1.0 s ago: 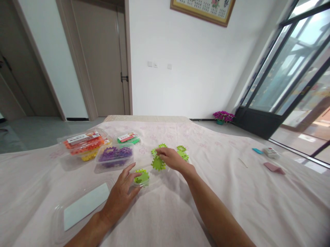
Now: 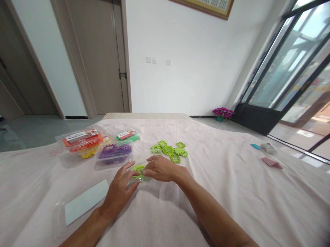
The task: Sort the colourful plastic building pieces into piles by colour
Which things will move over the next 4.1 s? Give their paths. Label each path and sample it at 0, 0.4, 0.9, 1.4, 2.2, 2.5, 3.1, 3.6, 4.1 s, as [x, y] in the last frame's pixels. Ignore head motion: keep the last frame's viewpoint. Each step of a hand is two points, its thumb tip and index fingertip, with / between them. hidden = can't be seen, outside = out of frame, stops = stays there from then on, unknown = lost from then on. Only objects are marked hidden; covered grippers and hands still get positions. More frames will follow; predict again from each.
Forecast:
solid lime green gear piece: hidden hidden hidden hidden [178, 152] [181, 151] [182, 152] [171, 146] [143, 171]
left hand: [137, 179]/[138, 175] [137, 179]/[138, 176] [137, 179]/[137, 176] [137, 179]/[138, 175] [135, 178]/[136, 172] [136, 178]/[136, 173] [136, 178]/[136, 174] [137, 180]/[139, 172] [138, 181]/[138, 166]
right hand: [142, 174]/[147, 176] [148, 160]/[148, 167] [142, 171]/[151, 173] [150, 154]/[152, 162] [179, 156]/[178, 148] [183, 154]/[180, 148] [183, 157]/[185, 154] [172, 144]/[171, 141] [149, 171]/[144, 166]

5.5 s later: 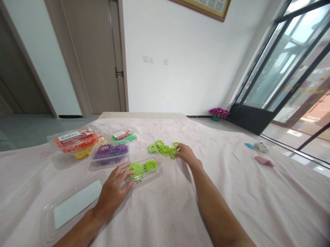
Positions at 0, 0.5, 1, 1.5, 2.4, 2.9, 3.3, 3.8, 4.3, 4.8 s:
bunch of lime green gear pieces: [172, 153] [173, 152] [176, 152] [179, 152] [163, 151] [150, 165] stops

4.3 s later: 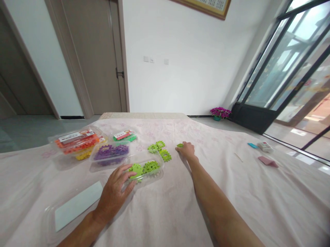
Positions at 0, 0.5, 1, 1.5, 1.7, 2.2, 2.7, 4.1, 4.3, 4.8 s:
lime green square gear pieces: [180, 146] [180, 145] [157, 151] [150, 164] [150, 164] [150, 164] hidden hidden hidden hidden
lime green gear piece: [166, 156] [166, 156] [166, 156] [166, 156] [164, 152] [165, 145] [139, 172] [139, 172] hidden hidden
left hand: [133, 180]/[136, 175] [133, 180]/[136, 175] [133, 180]/[135, 175] [133, 180]/[135, 175] [133, 180]/[134, 175] [133, 180]/[135, 175] [135, 182]/[133, 164] [132, 184]/[136, 184] stops
right hand: [177, 148]/[183, 145] [177, 147]/[182, 142] [156, 150]/[153, 149] [165, 153]/[166, 149] [162, 159]/[167, 153] [166, 143]/[167, 143] [143, 157]/[142, 158] [159, 147]/[161, 144] [154, 149]/[157, 145] [158, 153]/[158, 151]

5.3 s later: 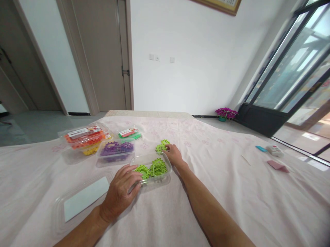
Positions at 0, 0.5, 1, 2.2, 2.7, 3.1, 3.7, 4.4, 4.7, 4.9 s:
lime green gear pieces: [161, 148] [161, 146] [145, 163] [143, 167] hidden hidden hidden hidden hidden hidden
lime green square gear piece: [166, 142] [166, 142] [166, 142] [165, 142] [165, 143] [164, 142] [161, 143] [156, 162] [156, 164] [153, 166]
left hand: [138, 181]/[142, 181] [138, 181]/[142, 180] [137, 179]/[137, 162] [140, 181]/[145, 174] [140, 181]/[147, 171] stops
right hand: [163, 151]/[165, 147] [164, 148]/[166, 145] [149, 161]/[149, 156] [160, 152]/[161, 146] [164, 146]/[167, 139] [163, 144]/[167, 143] [162, 146]/[165, 141] [160, 154]/[159, 149] [157, 166]/[153, 161] [159, 171]/[155, 169]

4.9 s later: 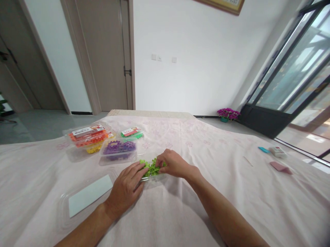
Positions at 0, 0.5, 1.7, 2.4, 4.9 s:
clear lid with label: [91, 196] [91, 196] [95, 220] [150, 163] [153, 165]
left hand: [142, 180]/[149, 169] [120, 182]/[130, 164] [104, 196]/[101, 190] [161, 177]/[160, 169] [142, 177]/[134, 182]
right hand: [161, 170]/[157, 168] [163, 154]/[160, 156] [166, 151]/[163, 152] [162, 154]/[159, 151] [162, 151]/[163, 156]

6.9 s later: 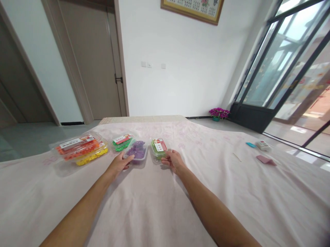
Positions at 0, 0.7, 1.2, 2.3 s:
clear plastic tub for lime pieces: [159, 151] [176, 146] [181, 145] [182, 145]
clear lid with label: [159, 145] [177, 141] [182, 141] [182, 141]
tub of purple pieces: [137, 152] [160, 146] [166, 145] [166, 145]
tub of dark green pieces: [123, 142] [123, 142] [123, 142] [144, 146]
left hand: [136, 154]/[132, 153] [161, 147]/[159, 148] [157, 146]/[155, 143] [142, 156]/[145, 149]
right hand: [164, 151]/[166, 151] [181, 148]/[183, 148] [187, 146]/[189, 148] [190, 146]/[188, 149]

